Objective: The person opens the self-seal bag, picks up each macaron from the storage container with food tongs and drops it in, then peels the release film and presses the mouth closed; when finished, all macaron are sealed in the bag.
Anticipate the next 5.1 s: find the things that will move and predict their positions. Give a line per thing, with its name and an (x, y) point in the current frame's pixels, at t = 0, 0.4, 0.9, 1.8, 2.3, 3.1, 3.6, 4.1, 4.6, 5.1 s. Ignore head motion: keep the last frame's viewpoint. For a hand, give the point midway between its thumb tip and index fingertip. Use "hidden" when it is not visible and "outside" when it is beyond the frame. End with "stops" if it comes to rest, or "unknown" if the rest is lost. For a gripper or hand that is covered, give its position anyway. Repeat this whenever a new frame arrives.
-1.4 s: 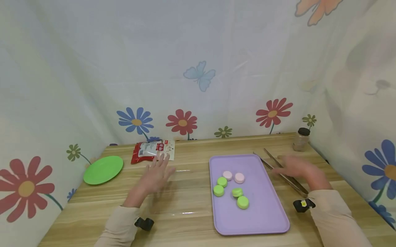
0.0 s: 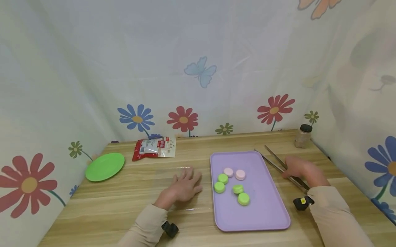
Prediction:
clear self-seal plastic bag: (178, 189) (179, 188) (181, 186) (181, 183) stops
metal food tongs: (283, 169) (283, 169) (283, 169) (283, 169) (283, 168) (266, 168) (268, 170) (264, 166) (247, 167) (221, 172)
pink macaron: (240, 175) (240, 175) (240, 175) (240, 175) (240, 175) (240, 175) (240, 175) (236, 169) (217, 170) (202, 170)
left hand: (198, 177) (199, 178) (198, 177) (201, 173) (202, 173) (199, 170) stops
right hand: (280, 173) (280, 173) (280, 172) (279, 173) (281, 172) (275, 168) (274, 170) (271, 166) (254, 167) (230, 172)

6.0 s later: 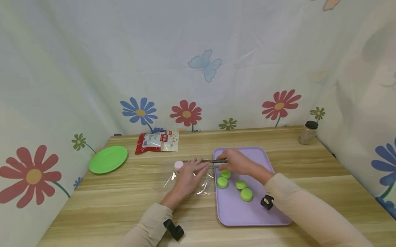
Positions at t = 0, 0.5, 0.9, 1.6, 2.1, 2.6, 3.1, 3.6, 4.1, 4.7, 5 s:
metal food tongs: (207, 163) (210, 164) (219, 166) (222, 170) (233, 169) (257, 163) (258, 165) (258, 164) (247, 165) (220, 171) (211, 171)
pink macaron: (231, 166) (231, 166) (231, 166) (231, 166) (231, 166) (231, 166) (231, 166) (231, 163) (216, 167) (198, 173) (188, 176)
right hand: (213, 165) (219, 165) (230, 168) (229, 170) (244, 171) (267, 164) (268, 166) (267, 165) (255, 165) (227, 172) (218, 173)

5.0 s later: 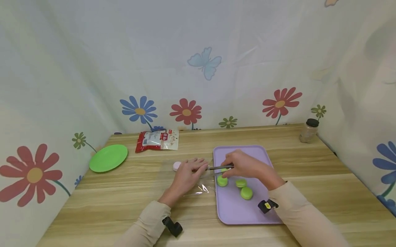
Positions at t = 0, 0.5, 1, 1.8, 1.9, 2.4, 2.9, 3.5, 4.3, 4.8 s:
metal food tongs: (210, 170) (208, 171) (205, 175) (205, 175) (205, 175) (202, 177) (209, 175) (247, 166) (254, 167) (242, 165)
pink macaron: (188, 174) (173, 179) (170, 182) (170, 183) (170, 183) (169, 183) (166, 186) stops
green macaron: (226, 172) (226, 172) (226, 172) (226, 172) (226, 172) (226, 172) (226, 172) (226, 172) (225, 171) (211, 167)
right hand: (217, 172) (216, 173) (214, 174) (212, 175) (213, 175) (208, 178) (216, 175) (257, 167) (264, 167) (251, 167)

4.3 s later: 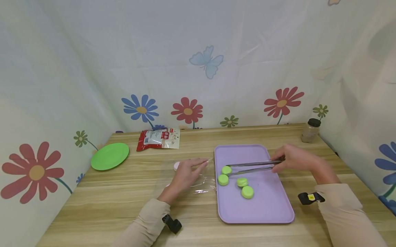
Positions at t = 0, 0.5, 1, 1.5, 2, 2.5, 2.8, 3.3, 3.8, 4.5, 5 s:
metal food tongs: (255, 167) (243, 164) (221, 167) (209, 168) (207, 166) (211, 163) (212, 163) (206, 162) (211, 161) (255, 172) (252, 174)
green macaron: (226, 170) (212, 166) (195, 167) (185, 169) (174, 172) stops
right hand: (265, 167) (252, 166) (230, 169) (217, 170) (213, 169) (219, 167) (222, 167) (217, 164) (221, 163) (266, 173) (262, 173)

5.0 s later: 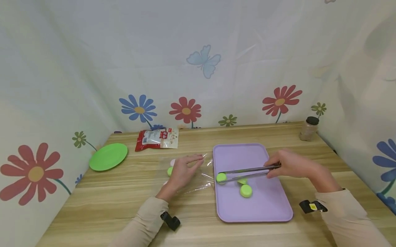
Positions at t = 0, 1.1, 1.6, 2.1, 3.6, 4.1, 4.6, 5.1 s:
metal food tongs: (249, 173) (213, 159) (208, 158) (218, 159) (265, 168) (238, 165) (215, 170) (207, 177)
green macaron: (222, 178) (191, 164) stops
green macaron: (242, 180) (242, 180) (242, 180) (242, 180) (235, 174) (209, 167) hidden hidden
right hand: (260, 172) (222, 162) (216, 160) (228, 162) (276, 170) (247, 165) (222, 170) (215, 176)

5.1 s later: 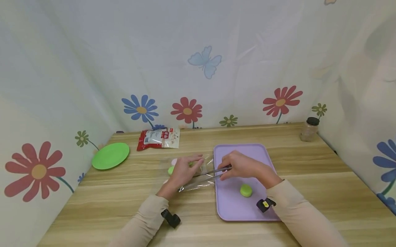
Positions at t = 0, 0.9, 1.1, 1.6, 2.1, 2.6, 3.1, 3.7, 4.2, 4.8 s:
metal food tongs: (208, 176) (230, 170) (244, 172) (271, 179) (266, 172) (233, 165) (216, 163) (212, 167) (215, 164) (234, 160)
green macaron: (246, 190) (246, 190) (246, 190) (246, 190) (238, 180) (206, 167) (198, 166) (190, 164) stops
right hand: (215, 175) (241, 170) (254, 172) (283, 174) (277, 169) (241, 166) (223, 165) (219, 168) (223, 167) (244, 162)

